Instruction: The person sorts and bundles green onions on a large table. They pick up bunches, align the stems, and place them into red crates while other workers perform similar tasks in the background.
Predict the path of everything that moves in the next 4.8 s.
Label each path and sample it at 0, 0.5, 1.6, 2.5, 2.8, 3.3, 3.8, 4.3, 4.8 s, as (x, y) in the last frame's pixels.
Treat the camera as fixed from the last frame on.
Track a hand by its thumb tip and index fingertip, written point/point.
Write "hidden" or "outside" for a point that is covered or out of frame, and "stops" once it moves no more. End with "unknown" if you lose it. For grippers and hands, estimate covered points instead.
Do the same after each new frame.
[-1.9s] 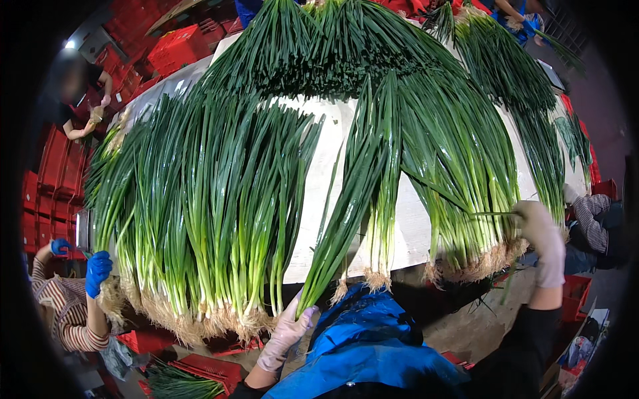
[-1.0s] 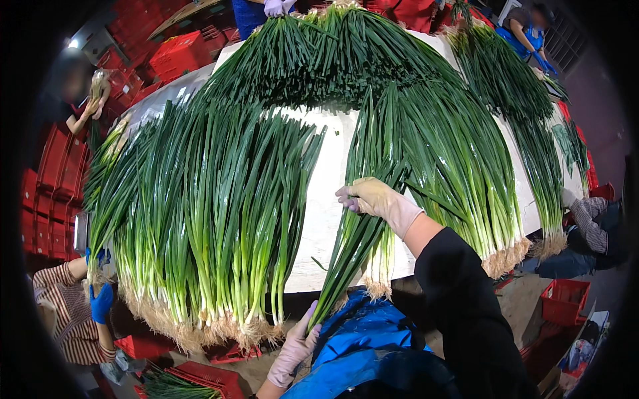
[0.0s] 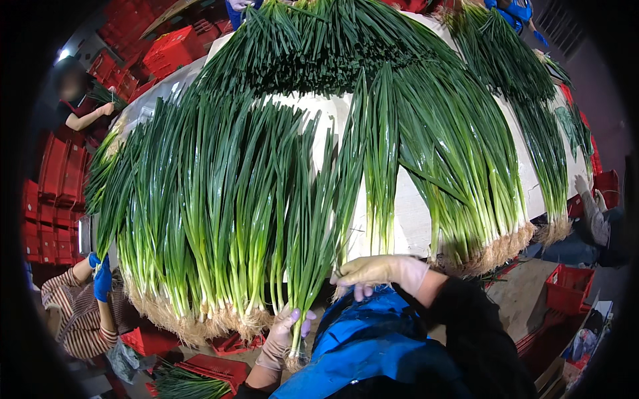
small bunch of green onions: (378, 175) (378, 175) (378, 175) (372, 177) (362, 189) (349, 200) (347, 215) (348, 200) (333, 192)
few thin green onions: hidden hidden hidden (383, 177) (387, 185) (385, 188) (377, 197) (390, 190) (390, 190)
left hand: (297, 311)/(310, 315) (306, 321)/(307, 303) (262, 268)/(240, 243) (368, 237)/(355, 219) (359, 244)/(360, 231) (356, 264)/(356, 247) (358, 259)/(363, 253) (357, 243)/(365, 240) (347, 234)/(338, 226)
right hand: (339, 281)/(338, 283) (314, 247)/(299, 236) (394, 278)/(398, 271) (375, 241)/(381, 225) (394, 240)/(393, 223) (351, 221)/(354, 215) (362, 248)/(360, 243) (379, 270)/(369, 264) (405, 243)/(414, 229)

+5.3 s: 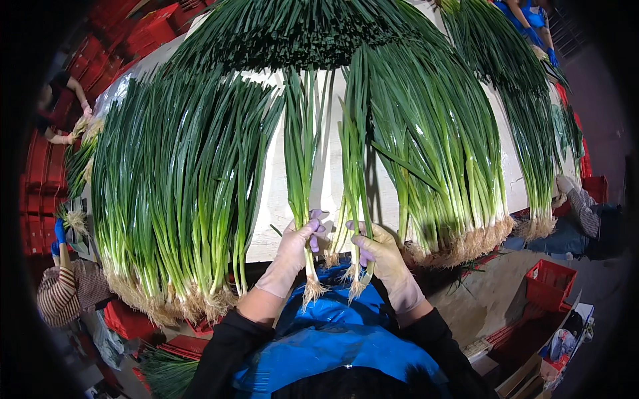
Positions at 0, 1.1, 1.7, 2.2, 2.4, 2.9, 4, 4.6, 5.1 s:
few thin green onions: (355, 180) (327, 197) (348, 190) (350, 188) (352, 181) (368, 180) (396, 246) (480, 295) (423, 280)
left hand: (317, 220)/(319, 214) (327, 217)/(336, 209) (353, 224)/(358, 215) (346, 217)/(354, 207) (348, 208)/(361, 203) (365, 215)/(372, 207) (419, 267)/(416, 250) (464, 330)/(463, 318) (410, 319)/(404, 315)
right hand: (355, 237)/(350, 225) (349, 236)/(351, 234) (372, 243)/(374, 236) (352, 251)/(350, 243) (345, 244)/(345, 234) (362, 247)/(363, 233) (487, 327)/(486, 316) (470, 303)/(470, 300) (432, 281)/(430, 280)

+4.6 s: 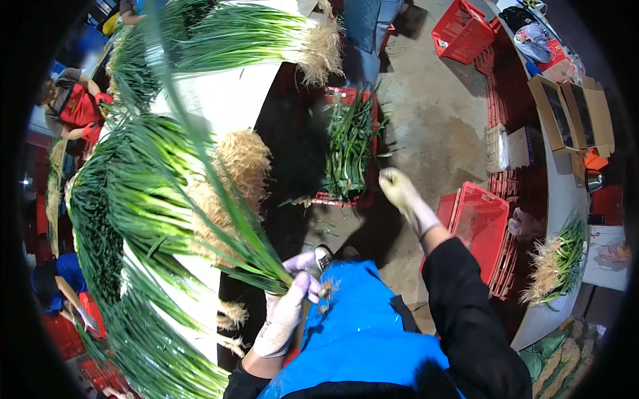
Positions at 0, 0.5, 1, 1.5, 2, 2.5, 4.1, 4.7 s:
few thin green onions: (250, 244) (305, 239) (298, 248) (301, 239) (317, 204) (331, 174) (564, 273) hidden
loose green onion stalk: hidden hidden (361, 155) (356, 160) (364, 165) (350, 189) hidden hidden
left hand: (304, 274)/(306, 256) (336, 273)/(335, 272) (332, 283)/(331, 286) (333, 269)/(332, 272) (333, 210)/(340, 211) (333, 173)/(345, 161) (444, 259)/(437, 249) (283, 309)/(272, 298)
right hand: (380, 178)/(381, 173) (363, 192)/(362, 192) (354, 178)/(357, 179) (353, 181)/(355, 183) (361, 188)/(356, 188) (379, 231)/(369, 222) (574, 260)/(578, 259) (355, 265)/(344, 242)

